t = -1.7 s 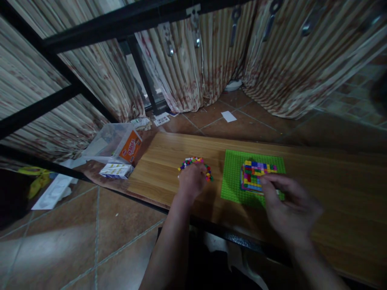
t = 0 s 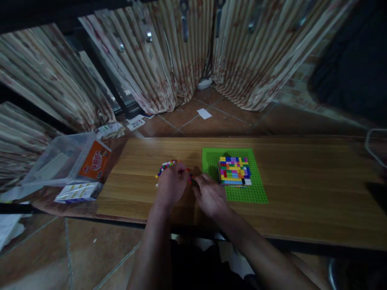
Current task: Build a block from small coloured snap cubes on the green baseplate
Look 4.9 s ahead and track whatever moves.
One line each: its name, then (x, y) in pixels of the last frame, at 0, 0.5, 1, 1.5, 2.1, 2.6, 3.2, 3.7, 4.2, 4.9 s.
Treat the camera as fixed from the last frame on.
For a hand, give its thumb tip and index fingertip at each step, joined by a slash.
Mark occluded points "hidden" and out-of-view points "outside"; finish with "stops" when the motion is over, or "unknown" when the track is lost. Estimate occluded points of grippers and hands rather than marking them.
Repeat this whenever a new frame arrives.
yellow snap cube: hidden (227, 173) (240, 168) hidden hidden hidden hidden hidden hidden hidden
left hand: (185, 171)/(189, 174) (225, 175)/(227, 174) (239, 171)/(242, 171) (238, 170)/(241, 171) (238, 172)/(240, 174) (238, 173)/(241, 174) stops
right hand: (196, 186)/(192, 183) (264, 167)/(260, 165) (264, 163)/(265, 162) (258, 165)/(259, 164) (245, 167)/(245, 161) (244, 168)/(245, 161) (243, 169)/(244, 160) (243, 169)/(245, 162) (249, 164)/(249, 161) (247, 163)/(246, 160)

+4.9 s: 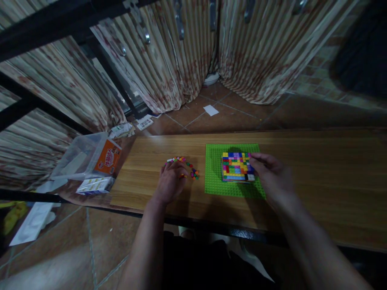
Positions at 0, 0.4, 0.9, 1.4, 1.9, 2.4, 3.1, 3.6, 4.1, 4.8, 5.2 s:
small snap cube: hidden (218, 172) (239, 163) (243, 164) hidden hidden hidden hidden hidden hidden hidden
left hand: (185, 177)/(190, 178) (215, 173)/(221, 173) (236, 167)/(245, 166) (239, 170)/(247, 166) (239, 170)/(248, 164) (238, 169)/(246, 158) (237, 169)/(246, 158) (218, 161)/(219, 152) (220, 170)/(224, 160) (143, 160)/(143, 157) (134, 161)/(132, 159)
right hand: (249, 158)/(249, 156) (250, 156)/(248, 155) (252, 158)/(250, 156) (253, 160)/(248, 158) (253, 160)/(248, 158) (247, 163)/(248, 156) (244, 164)/(246, 156) (259, 154)/(255, 156) (252, 157)/(252, 155) (199, 181)/(195, 171) (191, 181)/(185, 171)

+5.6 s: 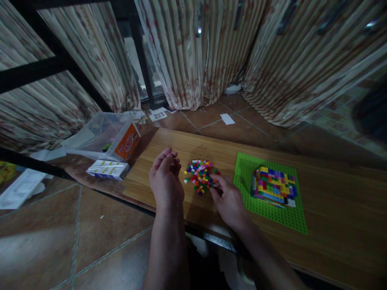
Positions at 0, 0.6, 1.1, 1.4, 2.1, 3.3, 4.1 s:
green snap cube: (210, 185) (216, 184) (291, 181) (284, 182) hidden hidden hidden
green snap cube: hidden hidden hidden hidden (217, 178) (217, 178) (221, 186)
left hand: (176, 154)/(170, 151) (191, 153)/(187, 152) (254, 178)/(256, 177) (280, 198)/(281, 183) (286, 200)/(286, 183) (285, 203)/(281, 186) (197, 153)/(195, 150)
right hand: (213, 188)/(208, 177) (222, 185)/(214, 178) (293, 185)/(290, 173) (290, 187)/(283, 172) (294, 184)/(294, 174) (285, 181)/(290, 174) (227, 189)/(220, 186)

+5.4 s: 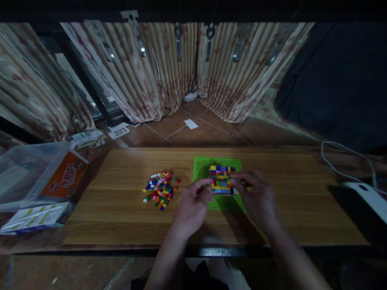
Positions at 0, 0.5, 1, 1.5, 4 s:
left hand: (212, 188)/(215, 182) (228, 194)/(230, 183) (232, 196)/(231, 182) (234, 203)/(229, 183) (176, 194)/(184, 181)
right hand: (233, 180)/(230, 179) (231, 181)/(227, 181) (234, 179)/(233, 177) (230, 179)/(232, 178) (176, 185)/(171, 181)

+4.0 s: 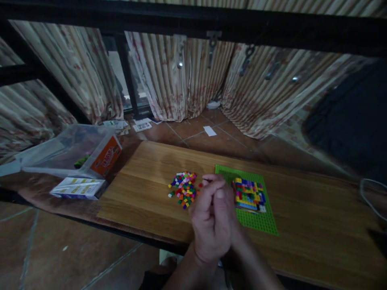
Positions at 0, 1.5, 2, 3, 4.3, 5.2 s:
left hand: (221, 195)/(228, 185) (253, 207)/(247, 193) (249, 211)/(246, 194) (257, 219)/(250, 198) (250, 224)/(244, 198) (297, 260)/(307, 245)
right hand: (210, 186)/(203, 181) (263, 188)/(263, 183) (255, 189)/(260, 182) (253, 190)/(258, 187) (250, 191)/(253, 187) (194, 207)/(186, 207)

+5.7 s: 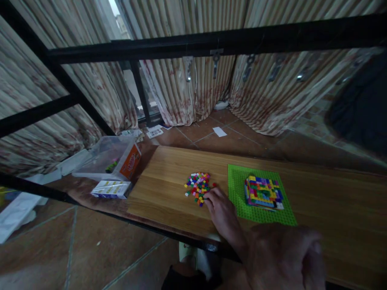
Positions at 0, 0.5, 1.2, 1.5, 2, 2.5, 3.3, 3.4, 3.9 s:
green snap cube: (204, 198) (227, 195) (262, 191) (264, 190) hidden hidden hidden hidden hidden
left hand: (309, 246)/(318, 236) (277, 220)/(286, 211) (269, 210)/(265, 193) (270, 209)/(269, 195) (268, 213)/(263, 195) (274, 223)/(263, 194) (278, 228)/(264, 195) (278, 229)/(264, 196) (285, 212)/(289, 197)

